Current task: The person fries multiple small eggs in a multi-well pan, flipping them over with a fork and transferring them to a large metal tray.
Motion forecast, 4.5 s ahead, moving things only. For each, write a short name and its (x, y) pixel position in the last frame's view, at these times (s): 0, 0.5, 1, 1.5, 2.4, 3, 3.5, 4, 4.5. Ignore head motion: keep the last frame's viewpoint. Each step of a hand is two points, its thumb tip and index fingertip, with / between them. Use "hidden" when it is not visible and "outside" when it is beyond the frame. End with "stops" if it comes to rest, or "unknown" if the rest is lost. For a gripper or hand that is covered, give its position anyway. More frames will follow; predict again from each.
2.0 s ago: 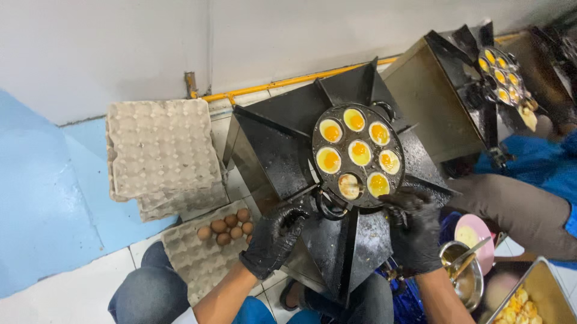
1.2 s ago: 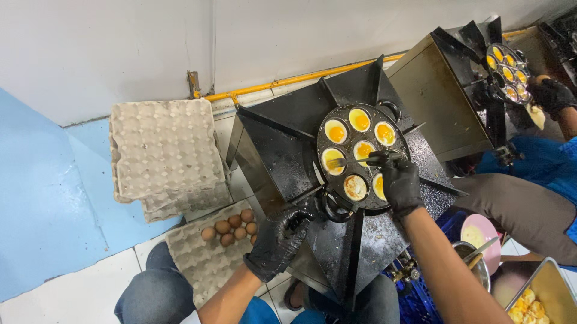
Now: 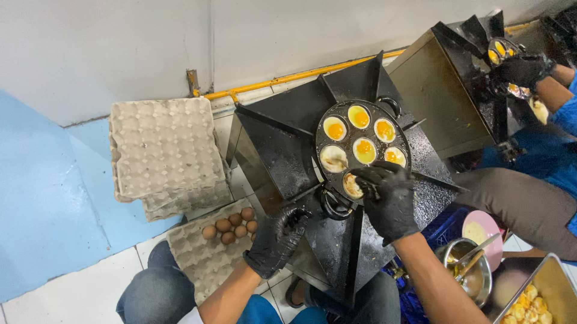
metal fork: (353, 171) (367, 131) (365, 127) (379, 132) (367, 142) (415, 196) (410, 190) (425, 201) (418, 170)
left hand: (306, 223)/(309, 209) (305, 222)/(306, 210) (304, 220)/(306, 211) (302, 217)/(306, 207) (300, 218)/(305, 209) (306, 225)/(311, 215) (305, 225)/(310, 213) (308, 224)/(314, 216) (313, 232)/(315, 224)
right hand: (365, 187)/(358, 173) (375, 143)/(367, 134) (381, 123)/(373, 123) (398, 133)/(389, 133) (365, 143)/(360, 131) (422, 202)/(414, 195) (429, 192)/(419, 186) (440, 210)/(434, 202) (430, 171)/(424, 165)

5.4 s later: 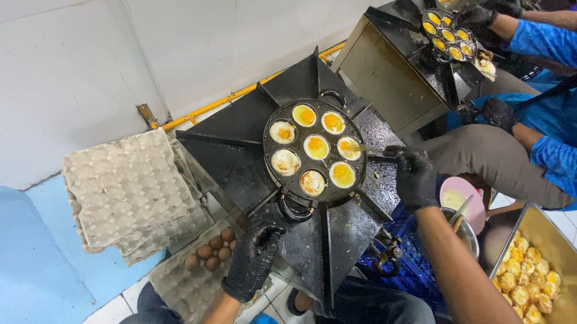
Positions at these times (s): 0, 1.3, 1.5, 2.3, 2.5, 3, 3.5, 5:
metal fork: (377, 150) (406, 256) (394, 270) (400, 275) (400, 275) (400, 275) (399, 273) (326, 105)
left hand: (278, 239)/(281, 229) (372, 296)/(373, 291) (369, 271)/(364, 264) (366, 262)/(369, 269) (363, 255)/(368, 268) (361, 255)/(366, 266) (357, 251)/(363, 263) (220, 214)/(226, 209)
right hand: (398, 154)/(392, 149) (427, 282)/(419, 275) (414, 299)/(402, 291) (415, 295)/(406, 289) (415, 296)/(402, 286) (414, 293)/(403, 288) (412, 293)/(400, 286) (336, 110)/(329, 104)

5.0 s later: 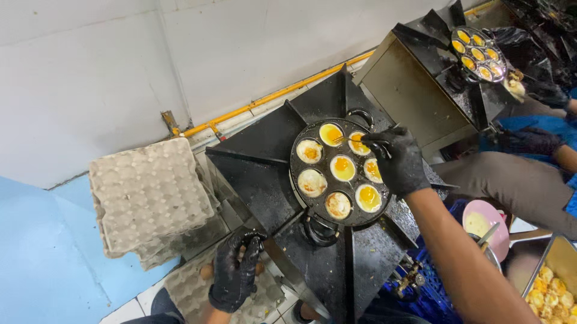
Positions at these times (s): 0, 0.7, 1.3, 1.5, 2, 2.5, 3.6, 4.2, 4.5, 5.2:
metal fork: (361, 140) (364, 132) (373, 132) (358, 142) (360, 139) (380, 160) (381, 168) (365, 183) (368, 185) (427, 311)
left hand: (256, 241)/(261, 235) (254, 236)/(258, 232) (248, 236)/(252, 229) (248, 236)/(253, 229) (243, 235)/(248, 229) (241, 236)/(247, 231) (237, 237)/(242, 230) (236, 231)/(242, 227) (242, 248)/(247, 242) outside
right hand: (370, 146)/(364, 140) (385, 123)/(375, 127) (384, 138)/(379, 131) (365, 146)/(358, 138) (361, 147)/(354, 138) (379, 164)/(372, 158) (412, 172)/(404, 173) (367, 189)/(362, 177) (368, 193)/(366, 184) outside

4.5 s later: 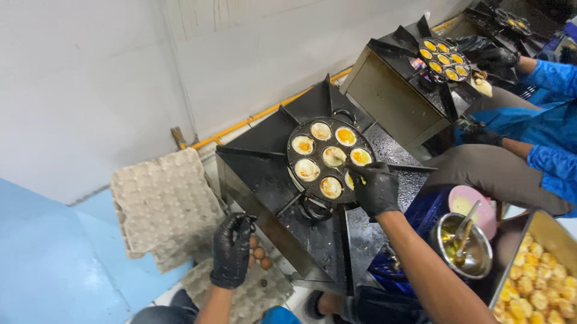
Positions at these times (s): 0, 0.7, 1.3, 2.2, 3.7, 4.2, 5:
metal fork: (353, 167) (417, 283) (449, 283) (435, 282) (414, 300) (369, 175) (362, 171)
left hand: (248, 223)/(252, 219) (356, 315)/(363, 308) (362, 265)/(361, 267) (372, 275)/(368, 267) (387, 292)/(388, 288) (304, 285)/(312, 275) (288, 238)/(302, 238)
right hand: (354, 174)/(352, 166) (429, 315)/outside (463, 301)/(451, 288) (456, 305)/(448, 298) (435, 317)/(423, 312) (397, 184)/(391, 188) (376, 169)/(369, 174)

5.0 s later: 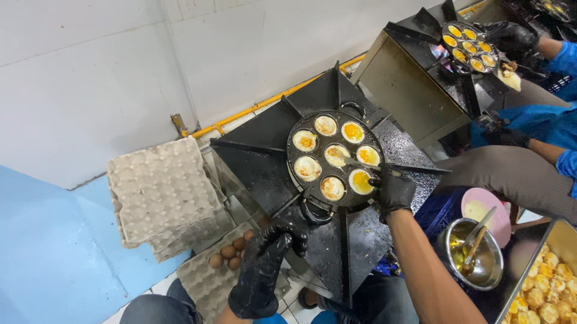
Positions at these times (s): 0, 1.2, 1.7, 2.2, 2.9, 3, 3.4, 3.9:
metal fork: (370, 167) (422, 188) (375, 135) (370, 132) (388, 135) (384, 132) (380, 133) (376, 138)
left hand: (286, 237)/(301, 237) (282, 240)/(293, 237) (278, 241)/(283, 235) (267, 239)/(272, 233) (262, 239)/(265, 231) stops
right hand: (384, 164)/(377, 169) (444, 195)/(438, 188) (382, 137)/(376, 132) (389, 129)/(384, 127) (410, 132)/(404, 130) (402, 134)/(397, 132) (396, 136)/(388, 130) (378, 149)/(373, 136)

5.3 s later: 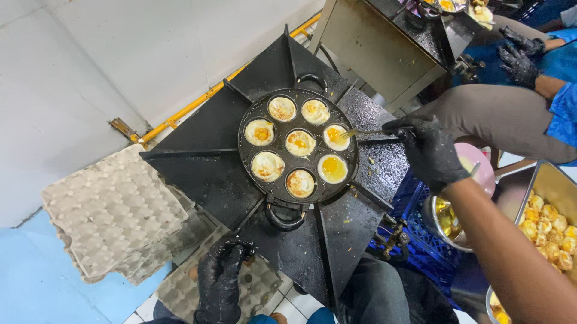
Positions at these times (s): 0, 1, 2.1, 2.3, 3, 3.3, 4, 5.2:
metal fork: (371, 132) (372, 127) (371, 133) (379, 136) (362, 139) (357, 138) (359, 176) (376, 164)
left hand: (238, 251)/(241, 237) (239, 249)/(243, 241) (238, 249)/(241, 239) (238, 250)/(242, 241) (241, 249)/(247, 241) (243, 248)/(249, 240) (250, 249)/(257, 243) (248, 249)/(255, 240)
right hand: (405, 136)/(387, 128) (404, 127)/(392, 126) (399, 131)/(387, 130) (411, 138)/(401, 136) (382, 145)/(373, 135) (373, 147)/(364, 140) (380, 181)/(370, 174) (405, 174)/(394, 166)

